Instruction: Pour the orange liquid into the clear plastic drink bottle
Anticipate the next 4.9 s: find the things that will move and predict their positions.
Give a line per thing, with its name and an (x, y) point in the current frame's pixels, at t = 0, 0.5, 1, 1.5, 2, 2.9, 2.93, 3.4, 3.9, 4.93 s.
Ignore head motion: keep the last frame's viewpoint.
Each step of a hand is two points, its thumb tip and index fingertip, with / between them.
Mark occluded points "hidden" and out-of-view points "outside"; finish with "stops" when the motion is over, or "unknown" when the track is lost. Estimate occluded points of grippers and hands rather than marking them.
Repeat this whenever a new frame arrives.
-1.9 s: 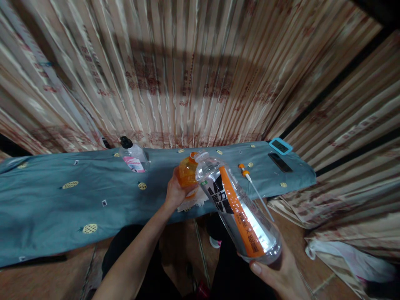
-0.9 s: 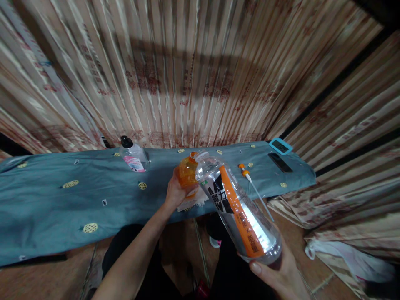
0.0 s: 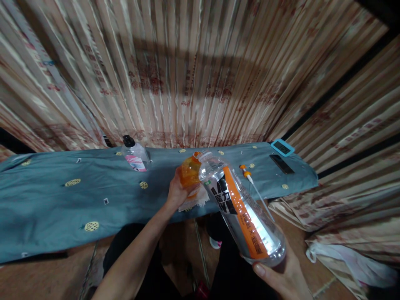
clear plastic drink bottle with orange label: (241, 212) (242, 212) (242, 212) (239, 213) (236, 213) (232, 215) stops
right hand: (254, 259)/(259, 220) (254, 259)/(262, 220) (255, 257)/(262, 221) (251, 260)/(257, 221) (247, 261)/(252, 219) (253, 267)/(247, 227) (253, 268)/(246, 227) unknown

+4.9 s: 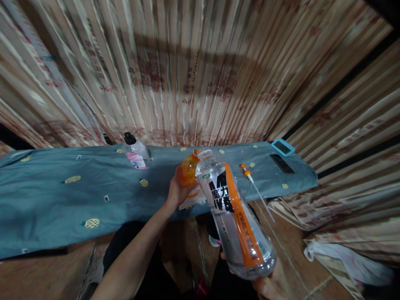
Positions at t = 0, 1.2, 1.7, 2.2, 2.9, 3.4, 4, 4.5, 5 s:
right hand: (265, 287)/(245, 225) (268, 280)/(246, 221) (268, 280)/(243, 218) (267, 278)/(245, 219) (266, 278)/(243, 220) (267, 285)/(245, 221) (266, 279)/(247, 219) (271, 287)/(246, 221) (267, 282)/(246, 220)

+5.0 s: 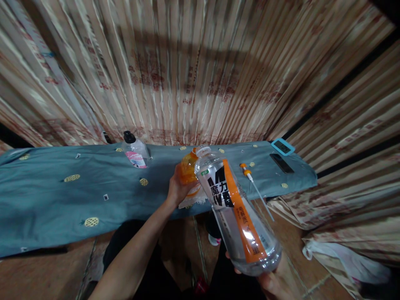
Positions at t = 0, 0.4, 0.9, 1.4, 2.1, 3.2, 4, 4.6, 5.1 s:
right hand: (268, 281)/(246, 219) (268, 282)/(247, 222) (262, 283)/(241, 218) (260, 283)/(242, 221) (260, 286)/(241, 219) (268, 279)/(249, 222) (268, 281)/(245, 218) (270, 283)/(245, 219) (271, 286)/(244, 216)

